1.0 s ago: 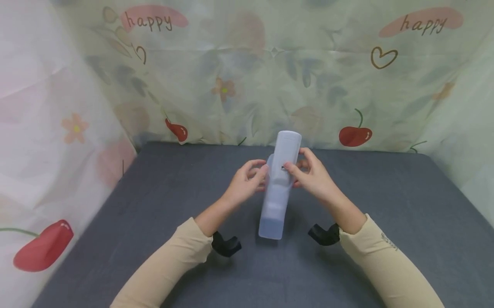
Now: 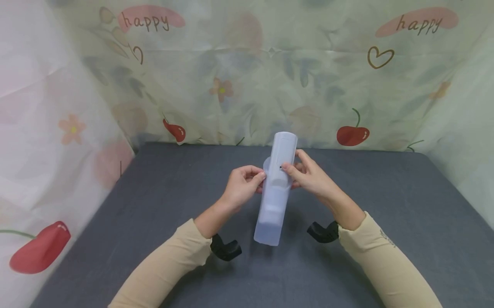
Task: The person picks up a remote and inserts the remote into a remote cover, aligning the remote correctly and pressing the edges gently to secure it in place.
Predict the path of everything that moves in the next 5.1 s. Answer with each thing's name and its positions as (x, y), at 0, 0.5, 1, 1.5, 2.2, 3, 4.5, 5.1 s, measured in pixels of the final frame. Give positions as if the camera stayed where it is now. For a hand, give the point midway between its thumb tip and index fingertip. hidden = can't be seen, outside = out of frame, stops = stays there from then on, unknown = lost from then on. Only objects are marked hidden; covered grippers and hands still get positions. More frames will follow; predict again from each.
white remote control: (278, 177) (277, 177) (272, 177) (270, 177) (270, 179) (278, 179) (271, 184) (266, 181)
left hand: (265, 174) (265, 172) (267, 161) (265, 159) (266, 161) (264, 164) (267, 169) (263, 164)
right hand: (282, 159) (280, 160) (278, 162) (281, 173) (281, 169) (282, 158) (276, 163) (279, 177)

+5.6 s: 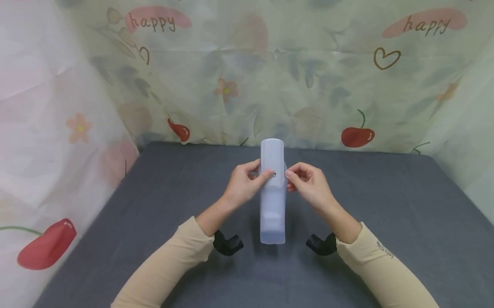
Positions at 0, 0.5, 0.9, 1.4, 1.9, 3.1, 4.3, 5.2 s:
white remote control: (272, 184) (273, 184) (274, 182) (282, 172) (271, 185) (276, 191) (275, 190) (275, 195)
translucent silicone remote cover: (272, 201) (273, 200) (272, 197) (278, 168) (271, 177) (274, 183) (274, 183) (274, 188)
left hand: (270, 164) (270, 166) (270, 164) (266, 173) (266, 175) (261, 173) (260, 174) (269, 166)
right hand: (284, 173) (284, 171) (280, 168) (284, 176) (288, 175) (277, 186) (276, 181) (283, 170)

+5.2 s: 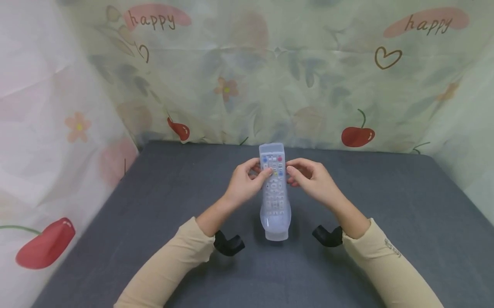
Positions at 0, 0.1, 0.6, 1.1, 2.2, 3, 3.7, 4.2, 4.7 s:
right hand: (283, 169) (284, 171) (288, 177) (285, 180) (280, 174) (282, 177) (285, 174) (284, 175) (282, 168)

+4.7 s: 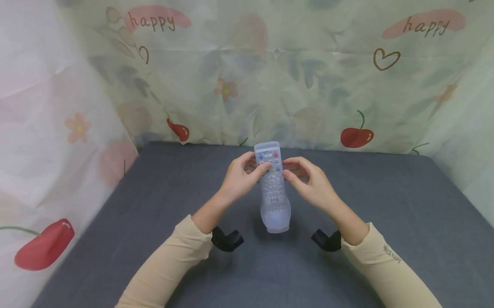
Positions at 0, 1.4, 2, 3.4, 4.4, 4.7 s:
white remote control: (273, 189) (264, 197) (271, 188) (274, 188) (277, 184) (278, 184)
translucent silicone remote cover: (272, 185) (265, 194) (271, 185) (274, 185) (277, 182) (278, 182)
right hand: (281, 169) (281, 179) (274, 176) (278, 176) (282, 171) (282, 170)

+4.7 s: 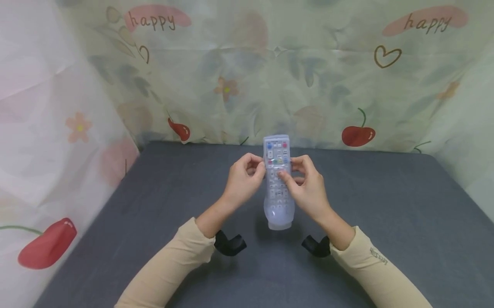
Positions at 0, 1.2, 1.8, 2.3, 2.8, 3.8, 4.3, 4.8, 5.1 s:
white remote control: (279, 183) (272, 188) (271, 191) (270, 191) (270, 187) (275, 186) (275, 184) (280, 185) (282, 182)
translucent silicone remote cover: (279, 181) (272, 185) (271, 190) (270, 189) (270, 185) (275, 185) (275, 183) (280, 184) (282, 182)

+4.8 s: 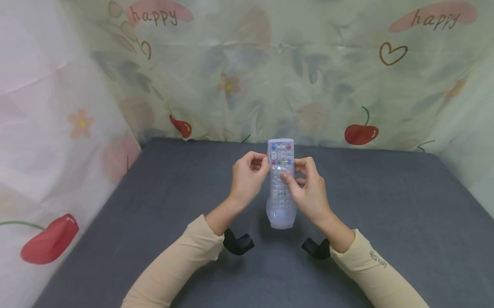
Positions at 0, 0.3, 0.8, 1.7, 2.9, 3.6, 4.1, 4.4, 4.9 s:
white remote control: (282, 183) (285, 181) (283, 182) (281, 184) (271, 187) (274, 186) (285, 169) (277, 180) (275, 178)
translucent silicone remote cover: (282, 182) (285, 180) (283, 181) (281, 184) (271, 187) (274, 186) (285, 169) (277, 182) (275, 183)
right hand: (285, 169) (287, 168) (286, 167) (278, 178) (288, 172) (281, 171) (290, 169) (285, 187) (287, 174)

